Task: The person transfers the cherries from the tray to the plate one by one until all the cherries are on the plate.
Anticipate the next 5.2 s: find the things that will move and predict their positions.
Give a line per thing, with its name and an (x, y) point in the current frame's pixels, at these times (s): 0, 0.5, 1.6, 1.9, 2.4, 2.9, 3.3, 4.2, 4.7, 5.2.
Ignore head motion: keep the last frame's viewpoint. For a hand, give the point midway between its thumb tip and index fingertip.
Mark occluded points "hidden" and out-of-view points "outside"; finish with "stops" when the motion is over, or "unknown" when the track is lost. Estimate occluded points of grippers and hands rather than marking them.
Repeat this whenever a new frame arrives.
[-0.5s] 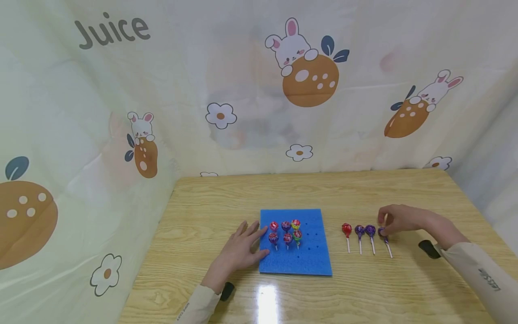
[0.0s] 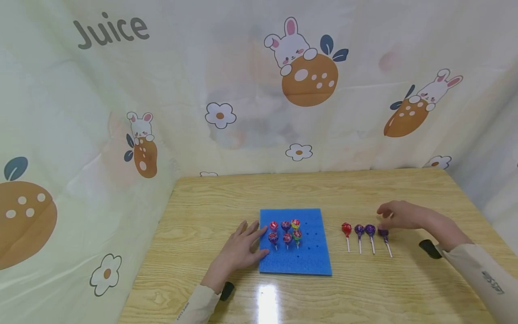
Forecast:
yellow lollipop: (295, 224) (295, 224) (295, 224) (295, 224) (295, 224) (295, 224) (295, 224) (299, 213) (303, 215) (307, 218)
right hand: (382, 219) (371, 211) (339, 210) (329, 211) (311, 216) (303, 222) (302, 223) (305, 211) (309, 213) (312, 216)

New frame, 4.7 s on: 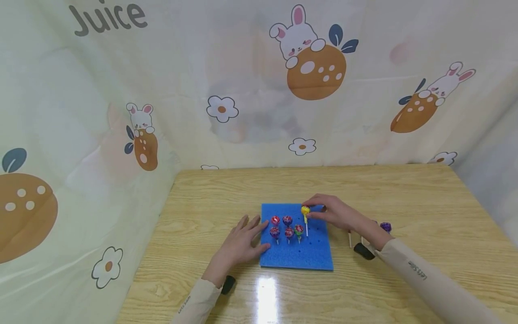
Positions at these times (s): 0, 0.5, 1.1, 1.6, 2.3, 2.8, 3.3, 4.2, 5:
yellow lollipop: (305, 212) (309, 215) (315, 215) (319, 217) (327, 215) (329, 216) (333, 216) (339, 215) (345, 215)
right hand: (312, 210) (314, 213) (321, 213) (326, 214) (332, 212) (335, 213) (338, 213) (344, 213) (350, 211)

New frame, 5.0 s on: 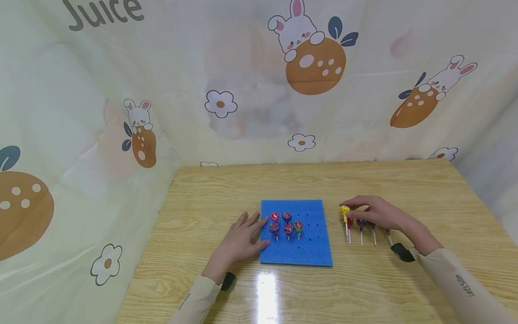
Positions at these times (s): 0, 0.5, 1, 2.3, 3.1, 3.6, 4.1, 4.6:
yellow lollipop: (345, 212) (348, 212) (353, 212) (368, 215) (379, 215) (395, 218) stops
right hand: (350, 208) (353, 208) (357, 209) (372, 212) (383, 211) (397, 216) (400, 221) (398, 220)

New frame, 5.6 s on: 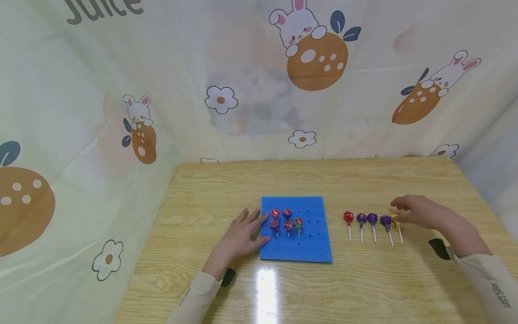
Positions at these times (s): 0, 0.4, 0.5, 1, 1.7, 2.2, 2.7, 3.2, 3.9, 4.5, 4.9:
green lollipop: (299, 224) (299, 224) (299, 224) (299, 224) (299, 224) (299, 224) (299, 224) (299, 225) (301, 216) (304, 218) (308, 217)
right hand: (397, 211) (386, 209) (382, 208) (361, 211) (336, 216) (319, 219) (306, 221) (305, 221) (308, 214) (310, 216) (313, 216)

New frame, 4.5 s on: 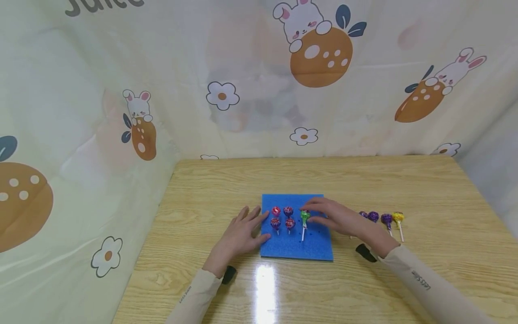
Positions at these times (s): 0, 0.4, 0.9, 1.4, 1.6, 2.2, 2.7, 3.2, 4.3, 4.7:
green lollipop: (305, 216) (309, 215) (318, 213) (329, 213) (332, 213) (339, 212) (346, 211) (351, 211) (369, 211) (381, 207)
right hand: (311, 214) (315, 214) (324, 212) (334, 211) (338, 210) (345, 210) (351, 209) (356, 209) (373, 209) (383, 207)

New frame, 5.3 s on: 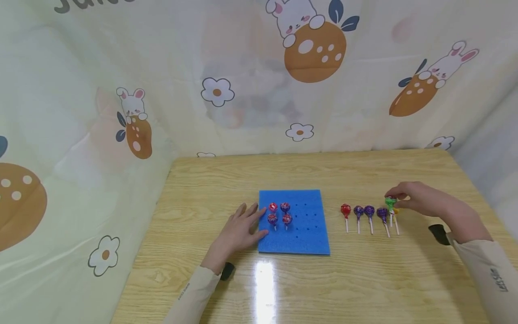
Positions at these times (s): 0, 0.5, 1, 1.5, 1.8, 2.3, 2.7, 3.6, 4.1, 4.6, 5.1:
green lollipop: (390, 202) (409, 207) (405, 209) (404, 209) stops
right hand: (394, 201) (412, 205) (410, 209) (409, 206) (409, 205) (411, 201) (404, 196) (364, 200) (339, 206) (321, 208) (309, 209)

